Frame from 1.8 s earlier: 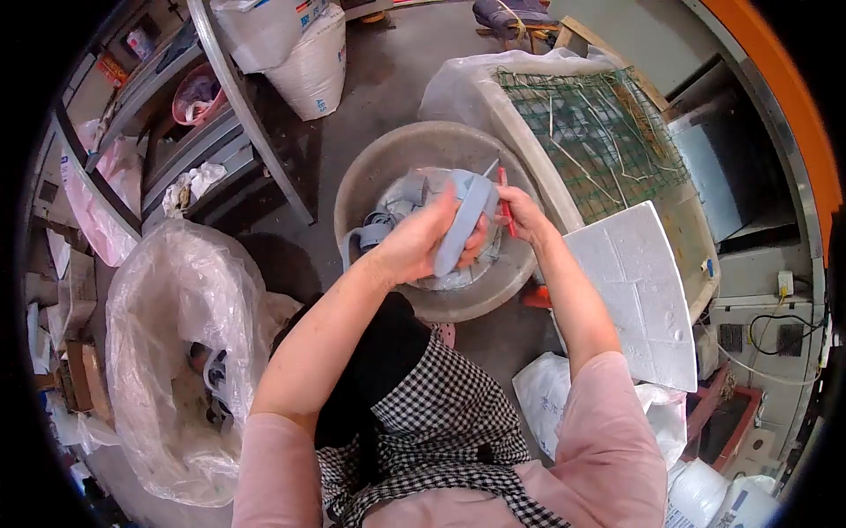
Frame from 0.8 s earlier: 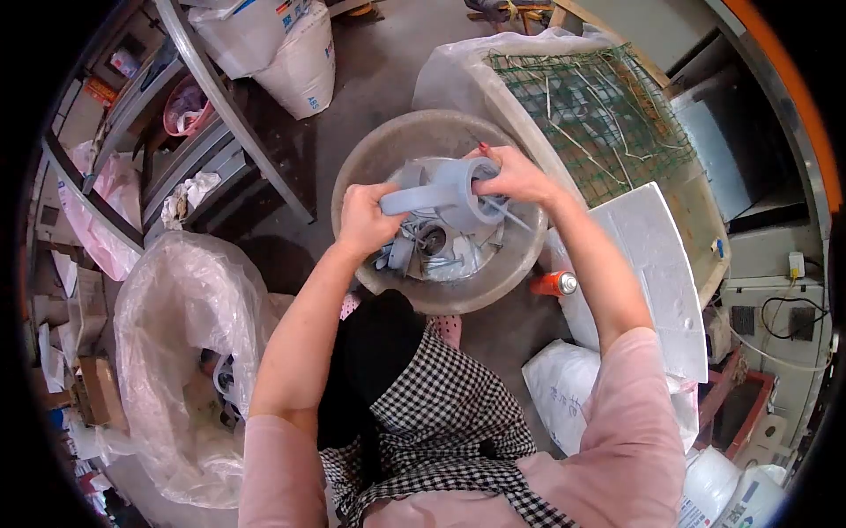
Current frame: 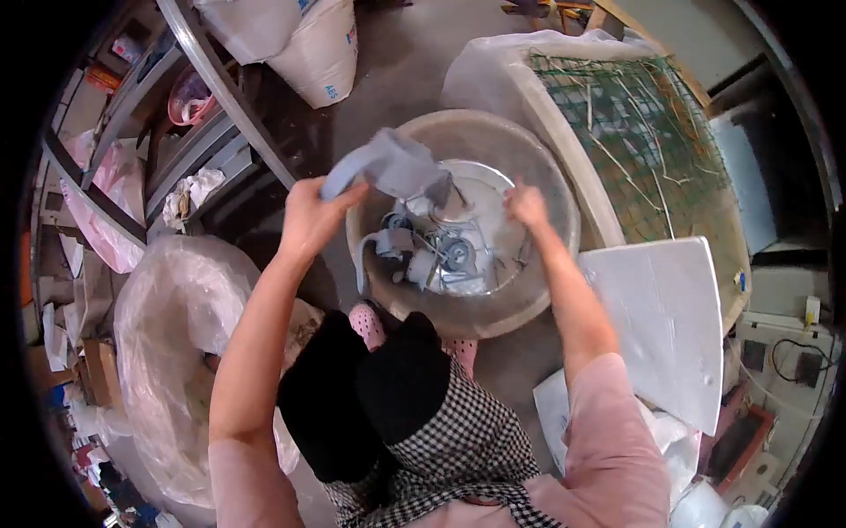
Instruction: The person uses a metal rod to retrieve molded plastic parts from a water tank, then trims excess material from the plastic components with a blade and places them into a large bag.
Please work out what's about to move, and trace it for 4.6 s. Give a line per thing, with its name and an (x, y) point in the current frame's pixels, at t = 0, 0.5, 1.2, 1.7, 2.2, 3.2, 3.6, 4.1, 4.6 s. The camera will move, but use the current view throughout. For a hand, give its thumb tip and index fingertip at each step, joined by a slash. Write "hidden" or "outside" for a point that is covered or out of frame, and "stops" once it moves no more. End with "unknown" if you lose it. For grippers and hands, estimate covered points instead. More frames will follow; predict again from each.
red-handled trimming knife: (495, 181) (475, 172) (534, 207) (578, 170) (543, 185) (481, 245) (489, 219) hidden hidden
gray plastic jug top with handle: (394, 166) (306, 170) (440, 183) (447, 156) (456, 151) (169, 336) hidden hidden hidden
gray plastic jug top with handle: hidden (445, 166) (507, 159) (519, 210) (525, 232) (216, 334) hidden hidden hidden
gray plastic jug top with handle: (456, 252) (456, 252) (456, 252) (456, 252) (456, 252) (456, 252) (479, 234) (517, 181) (529, 172)
left hand: (365, 194)/(353, 201) (305, 197)/(312, 221) (445, 187)/(458, 197) (425, 216)/(420, 246) (459, 233)/(443, 247) (172, 372)/(182, 387) (203, 356)/(183, 354) (450, 196)/(460, 209) (432, 202)/(414, 199)
right hand: (501, 189)/(501, 187) (461, 170)/(463, 166) (545, 175)/(545, 178) (565, 189)/(548, 170) (531, 227)/(523, 216) (468, 253)/(482, 251) (496, 232)/(492, 214) (543, 200)/(554, 162) (555, 192)/(573, 155)

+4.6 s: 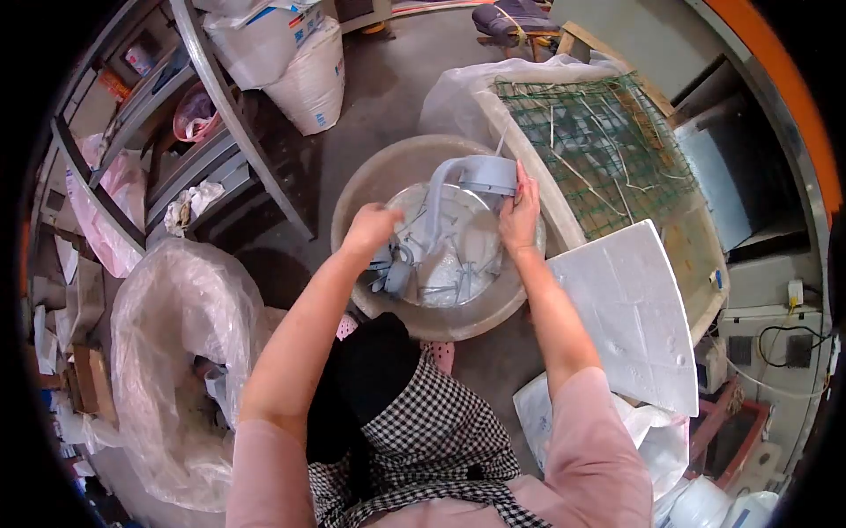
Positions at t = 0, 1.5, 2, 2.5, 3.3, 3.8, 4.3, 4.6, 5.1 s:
red-handled trimming knife: hidden (519, 163) (392, 236) (420, 218) (447, 210) (430, 221) hidden hidden hidden
gray plastic jug top with handle: (481, 176) (435, 199) (199, 374) hidden hidden hidden hidden hidden hidden
gray plastic jug top with handle: (378, 241) (378, 241) (378, 241) (395, 208) (445, 164) (421, 169) (398, 212) (452, 215) (410, 195)
left hand: (401, 205)/(388, 206) (410, 211)/(390, 203) (185, 376)/(180, 385) (300, 279)/(281, 259) (366, 167)/(434, 196) (386, 177)/(415, 196) (394, 248)/(383, 234) (432, 252)/(414, 234) (409, 220)/(387, 209)
right hand: (509, 196)/(521, 161) (496, 179)/(512, 159) (385, 241)/(400, 242) (412, 220)/(416, 209) (442, 175)/(430, 181) (424, 184)/(409, 188) (446, 210)/(441, 190) (473, 203)/(477, 179) (488, 194)/(485, 188)

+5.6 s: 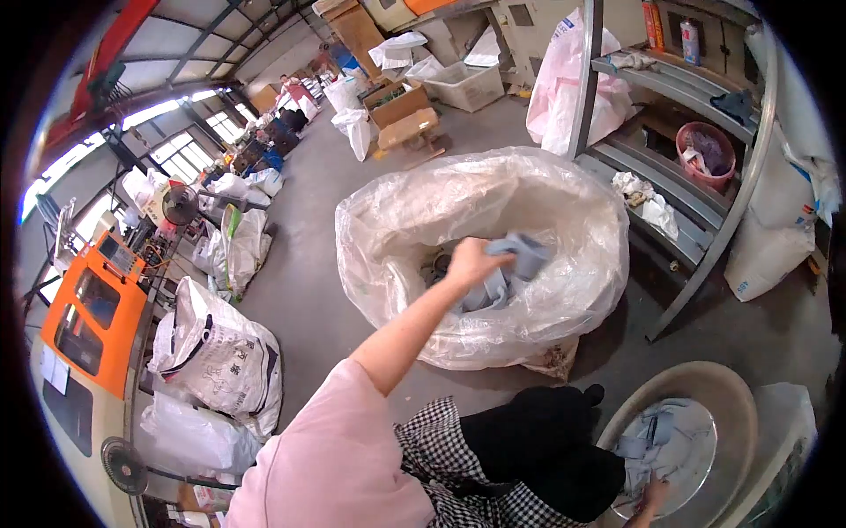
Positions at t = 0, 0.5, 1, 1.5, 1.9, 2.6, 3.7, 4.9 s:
red-handled trimming knife: hidden hidden hidden hidden outside (704, 514) (713, 508) (664, 465)
gray plastic jug top with handle: (521, 255) (507, 268) (493, 282) hidden hidden hidden hidden hidden
gray plastic jug top with handle: (634, 473) (636, 472) (637, 472) (638, 472) (700, 486) (749, 476) (747, 474) (664, 448)
gray plastic jug top with handle: (632, 446) (632, 446) (632, 446) (632, 446) (632, 446) (632, 446) (632, 446) (651, 400)
left hand: (511, 261)/(500, 255) (550, 263)/(537, 239) (678, 342)/(677, 324) (715, 413)/(712, 403) (677, 459)/(721, 452) (727, 463)/(723, 475) (739, 421)/(713, 440) (672, 419)/(661, 414)
right hand: (649, 477)/(661, 478) (634, 460)/(645, 454) (648, 434)/(638, 439) (658, 483)/(649, 479) (713, 492)/(689, 483) (756, 483)/(735, 482) (746, 481)/(728, 482) (657, 454)/(664, 463)

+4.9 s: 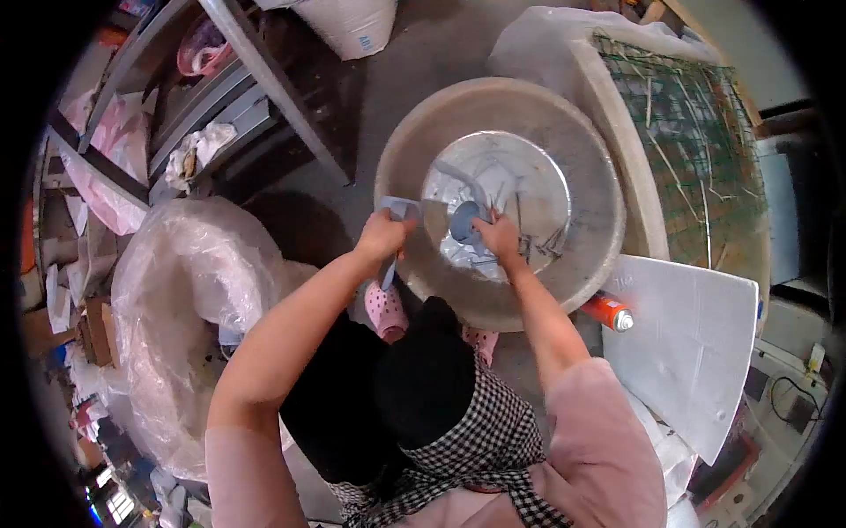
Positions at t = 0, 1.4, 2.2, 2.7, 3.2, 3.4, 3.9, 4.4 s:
red-handled trimming knife: (493, 215) (610, 269) (527, 265) (262, 435) (182, 414) (178, 409) (196, 449) hidden
gray plastic jug top with handle: (465, 218) (484, 250) (484, 250) hidden hidden hidden hidden hidden
gray plastic jug top with handle: (400, 215) (574, 228) (299, 285) (214, 397) (200, 428) (191, 442) (183, 480) (206, 507)
left hand: (416, 216)/(406, 225) (472, 338)/(476, 304) (214, 335)/(283, 343) (196, 435)/(241, 413) (192, 433)/(211, 401) (224, 467)/(190, 429) (196, 512)/(180, 472) (222, 525)/(190, 493)
right hand: (472, 224)/(492, 213) (586, 242)/(638, 227) (483, 260)/(513, 208) (205, 415)/(206, 378) (188, 435)/(187, 402) (182, 429)/(188, 402) (206, 457)/(201, 448) (223, 485)/(205, 468)

